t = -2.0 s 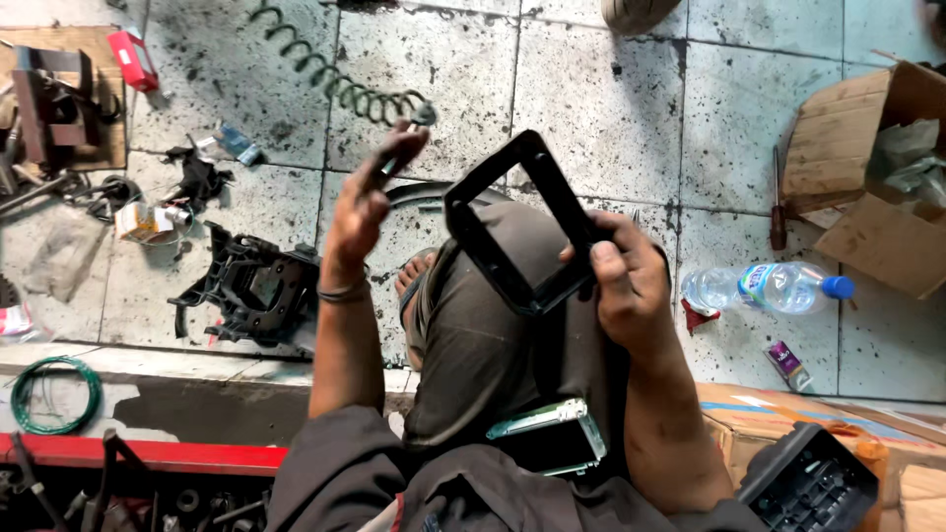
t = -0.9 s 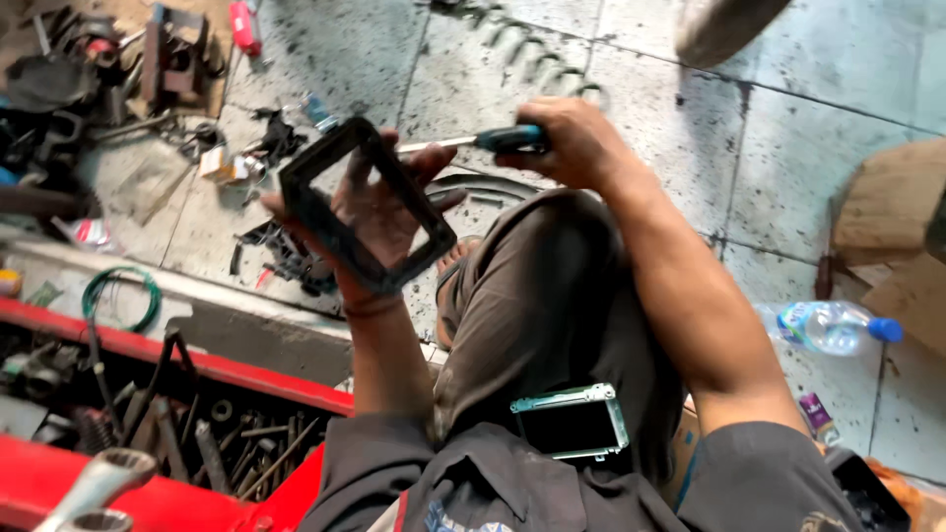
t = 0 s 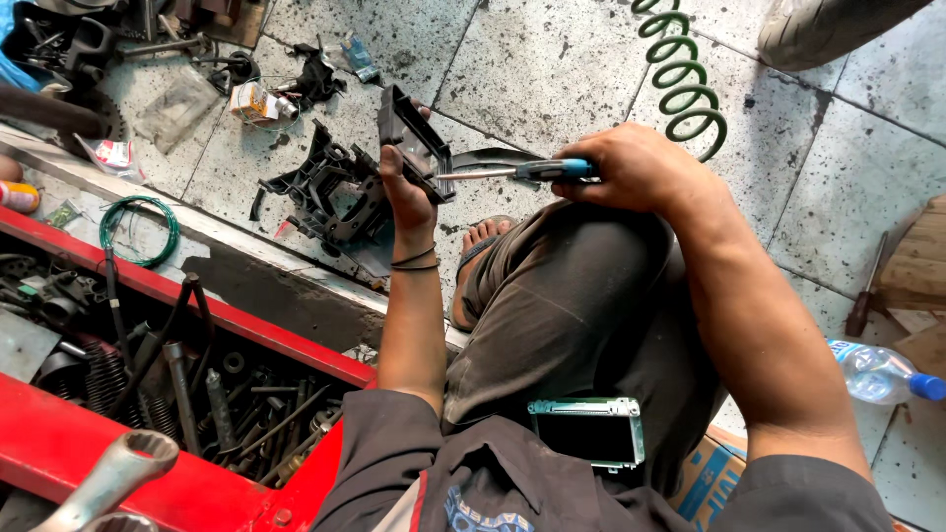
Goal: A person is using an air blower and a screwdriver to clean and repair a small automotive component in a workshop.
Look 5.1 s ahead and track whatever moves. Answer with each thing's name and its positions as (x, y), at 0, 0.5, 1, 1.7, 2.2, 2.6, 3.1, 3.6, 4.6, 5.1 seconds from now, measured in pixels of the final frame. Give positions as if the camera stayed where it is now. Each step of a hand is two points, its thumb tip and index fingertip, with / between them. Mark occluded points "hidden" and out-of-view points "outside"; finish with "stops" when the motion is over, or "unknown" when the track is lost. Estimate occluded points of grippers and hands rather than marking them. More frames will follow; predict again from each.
black plastic cover with clear window: (417, 143) (415, 142) (431, 144) (431, 142) (424, 145) (431, 146) (421, 148) (418, 147) (456, 155) (464, 159)
blue air blow gun with yellow trigger and coiled hose: (559, 170) (556, 173) (563, 155) (558, 162) (558, 164) (559, 155) (552, 173) (552, 180) (559, 195) (535, 216)
left hand: (383, 144)/(398, 98) (397, 154)/(386, 95) (419, 159)/(405, 101) (414, 163)/(410, 97) (405, 167)/(397, 99) (406, 166)/(408, 98) (390, 163)/(401, 101) (396, 166)/(397, 102) (382, 133)/(458, 110) (402, 131)/(489, 122)
right hand: (558, 192)/(561, 173) (566, 196)/(565, 184) (561, 177)/(562, 150) (561, 184)/(572, 172) (566, 192)/(571, 179) (559, 174)/(567, 149) (553, 195)/(552, 168) (559, 203)/(563, 184) (549, 197)/(521, 150) (521, 223)/(490, 184)

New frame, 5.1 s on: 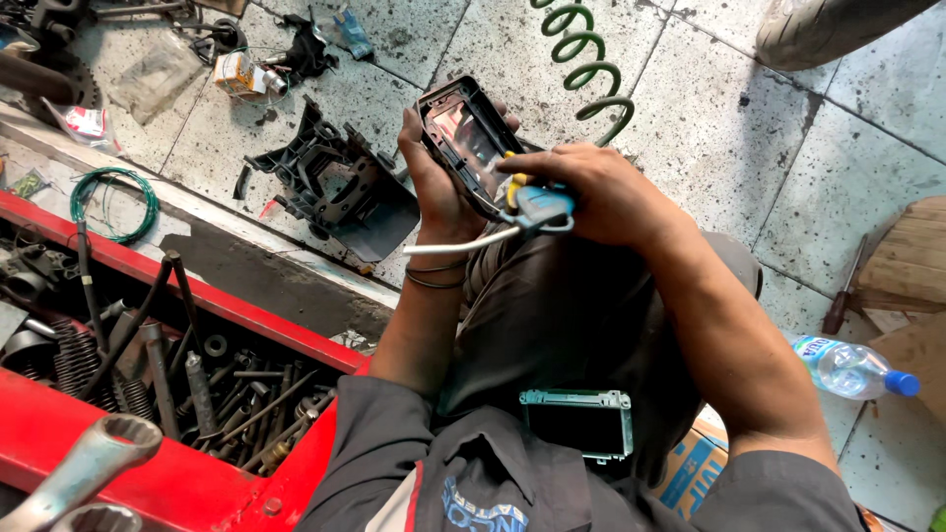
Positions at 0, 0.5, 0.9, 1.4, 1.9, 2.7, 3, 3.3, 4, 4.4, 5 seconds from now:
black plastic cover with clear window: (470, 143) (478, 145) (464, 141) (408, 126) (399, 126) (435, 134) (426, 133) (395, 129) (395, 128) (402, 130) (412, 130)
blue air blow gun with yellow trigger and coiled hose: (541, 205) (537, 216) (555, 200) (559, 190) (561, 181) (560, 177) (561, 177) (578, 163) (583, 175) (576, 177) (583, 161)
left hand: (406, 111)/(497, 106) (420, 116)/(488, 109) (392, 114)/(480, 91) (380, 164)/(376, 67) (386, 184)/(364, 73) (429, 207)/(419, 83) (423, 202)/(412, 82) (357, 165)/(381, 70) (353, 170)/(371, 64) (366, 178)/(379, 64) (371, 179)/(385, 67)
right hand: (526, 213)/(497, 171) (520, 231)/(494, 169) (537, 211)/(506, 165) (554, 210)/(554, 169) (550, 199)/(573, 167) (543, 199)/(572, 169) (547, 199)/(571, 167) (562, 180)/(566, 128) (563, 191)/(582, 150) (561, 192)/(585, 166) (564, 175)/(602, 159)

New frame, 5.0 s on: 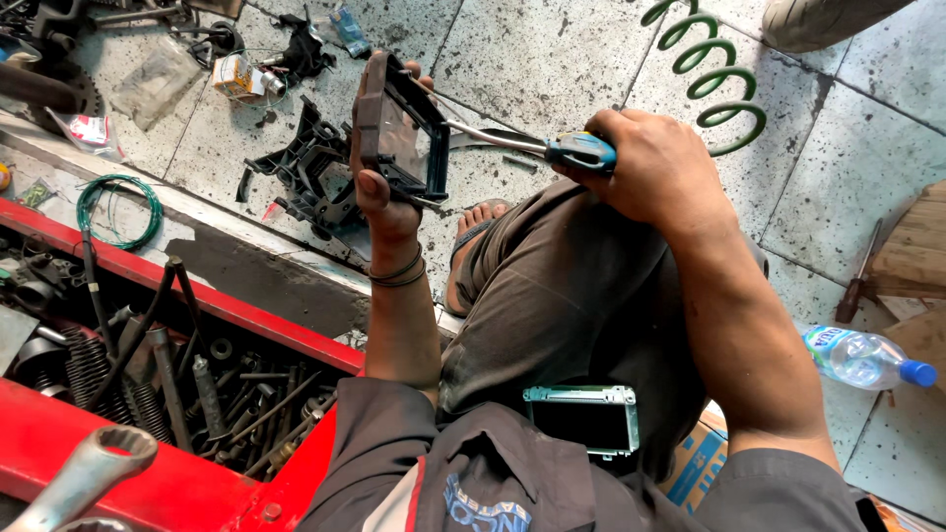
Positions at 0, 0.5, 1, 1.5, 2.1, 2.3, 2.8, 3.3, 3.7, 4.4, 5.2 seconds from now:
black plastic cover with clear window: (404, 127) (416, 132) (451, 124) (457, 117) (429, 115) (448, 118) (451, 120) (467, 126) (478, 128) (460, 123) (504, 139)
blue air blow gun with yellow trigger and coiled hose: (581, 152) (577, 149) (582, 138) (573, 140) (576, 137) (574, 137) (577, 134) (577, 137) (591, 139) (583, 145) (547, 128)
thin white gasket loop: hidden (452, 97) hidden hidden (433, 91) (454, 105) (458, 111) (468, 137) (476, 138) (462, 144) (499, 135)
left hand: (363, 178)/(374, 64) (364, 169)/(391, 66) (431, 141)/(397, 83) (433, 129)/(378, 82) (424, 137)/(358, 103) (429, 139)/(369, 100) (425, 139)/(374, 92) (438, 139)/(398, 91) (449, 143)/(411, 85) (405, 135)/(393, 82) (518, 142)/(471, 89)
right hand: (563, 168)/(601, 150) (556, 164)/(588, 134) (562, 150)/(601, 129) (554, 154)/(596, 135) (559, 148)/(612, 151) (557, 148)/(607, 150) (557, 146)/(608, 145) (551, 149)/(602, 143) (564, 152)/(601, 136) (554, 160)/(595, 142) (502, 141)/(509, 77)

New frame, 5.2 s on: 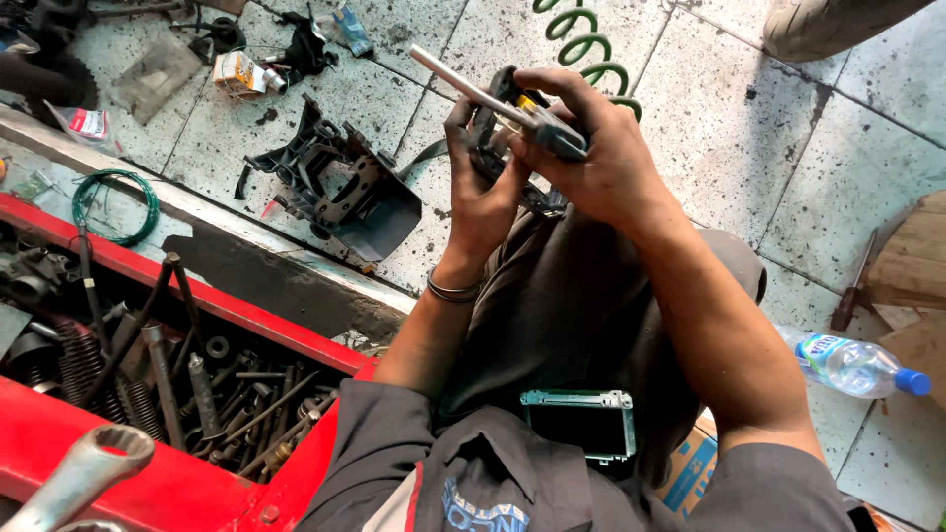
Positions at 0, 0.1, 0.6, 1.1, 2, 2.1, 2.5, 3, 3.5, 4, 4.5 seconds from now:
black plastic cover with clear window: (510, 143) (511, 143) (485, 153) (432, 144) (603, 312) stops
blue air blow gun with yellow trigger and coiled hose: (554, 133) (568, 134) (657, 105) (842, 116) (875, 165) (855, 165) (816, 132) (761, 77) (656, 76) (628, 122) (593, 138)
thin white gasket loop: (506, 139) (514, 131) (558, 149) (629, 106) (694, 168) (683, 167) (655, 124) (576, 166) (568, 194) (411, 138) (406, 129)
left hand: (524, 146)/(478, 92) (530, 151)/(481, 92) (466, 154)/(458, 90) (338, 167)/(354, 90) (632, 186)/(624, 126) (653, 158)/(640, 71) (638, 154)/(652, 138) (516, 160)/(596, 131) (518, 146)/(564, 90) (362, 96)/(389, 42) (380, 105)/(402, 44)
right hand: (508, 145)/(517, 82) (515, 146)/(520, 85) (583, 112)/(596, 73) (740, 89)/(771, 48) (773, 147)/(809, 96) (750, 146)/(779, 95) (723, 105)/(748, 71) (642, 61)/(664, 25) (604, 73)/(612, 37) (601, 139)/(619, 97) (584, 167)/(600, 163)

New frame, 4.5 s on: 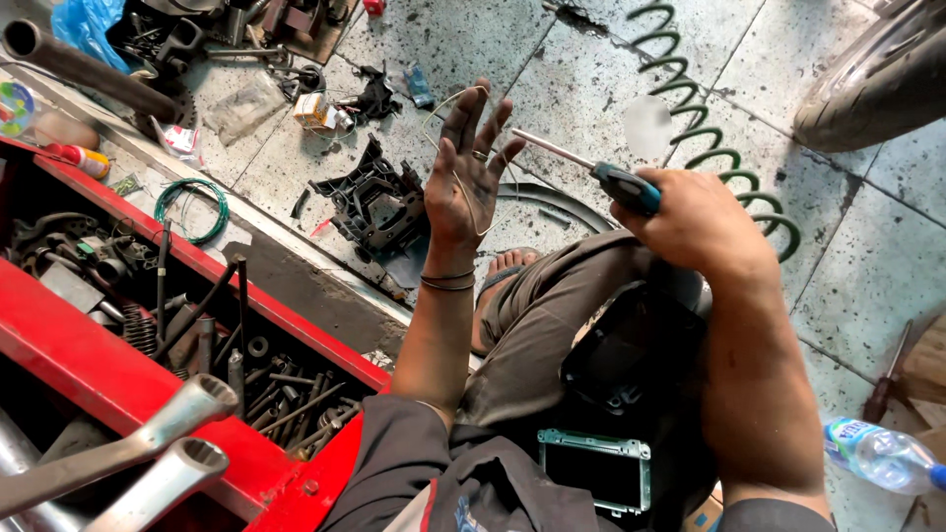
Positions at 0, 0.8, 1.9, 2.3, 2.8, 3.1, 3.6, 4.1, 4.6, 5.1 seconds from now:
blue air blow gun with yellow trigger and coiled hose: (628, 188) (609, 203) (599, 201) (603, 196) (602, 202) (611, 209) (657, 192) (775, 165) (788, 169) (731, 188)
thin white gasket loop: (464, 163) (488, 163) (426, 150) (449, 154) (427, 155) (407, 153) (494, 123) (637, 88) (644, 93) (581, 91)
left hand: (446, 140)/(471, 93) (502, 156)/(506, 103) (378, 136)/(390, 87) (420, 138)/(450, 103) (388, 134)/(416, 91) (375, 135)/(401, 91) (514, 131)/(532, 108) (609, 92)/(656, 51) (620, 101)/(670, 67) (557, 57)/(590, 26)
right hand: (618, 213)/(633, 211) (593, 224)/(615, 224) (597, 226)/(600, 211) (598, 219)/(602, 205) (595, 224)/(614, 220) (608, 223)/(633, 222) (641, 222)/(658, 220) (774, 202)/(787, 201) (798, 185)/(819, 189) (738, 219)/(759, 226)

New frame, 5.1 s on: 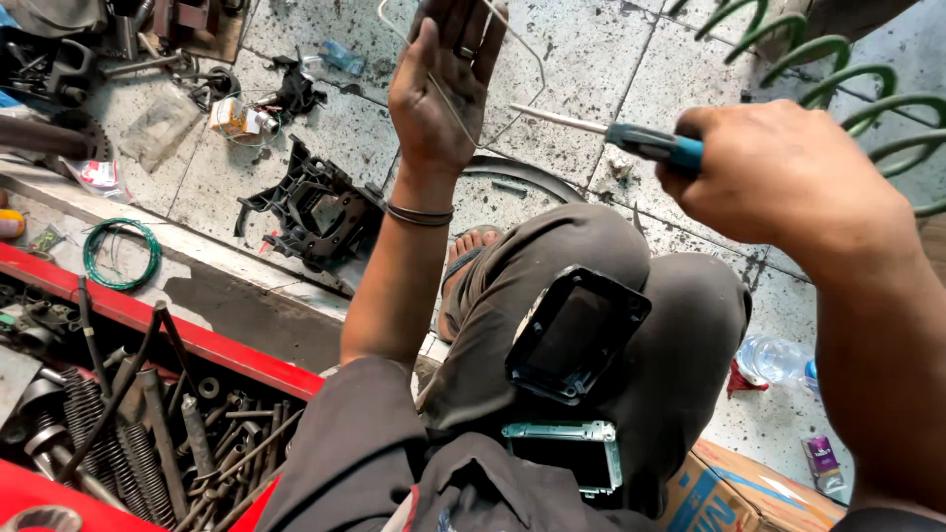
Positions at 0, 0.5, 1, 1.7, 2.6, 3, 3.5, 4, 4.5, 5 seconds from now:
blue air blow gun with yellow trigger and coiled hose: (656, 146) (667, 123) (659, 181) (651, 190) (660, 192) (655, 170) (645, 179) (660, 201) (657, 220) (614, 234)
thin white gasket loop: (466, 62) (453, 80) (429, 77) (439, 88) (408, 108) (420, 113) (425, 129) (433, 157) (404, 129) (368, 125)
left hand: (428, 25)/outside (420, 43)/(455, 4) (401, 46)/(430, 5) (385, 54)/outside (385, 94)/(399, 121) (393, 113)/(403, 143) (400, 137)/(411, 170) (406, 166)/(415, 196) (373, 134)/(386, 163) (341, 88)/(362, 99)
right hand: (666, 183)/(693, 184) (669, 146)/(711, 146) (674, 203)/(700, 199) (670, 228)/(690, 223) (641, 229)/(689, 226) (632, 202)/(675, 200) (633, 199)/(671, 201) (635, 228)/(681, 223) (631, 250)/(675, 242) (606, 263)/(627, 254)

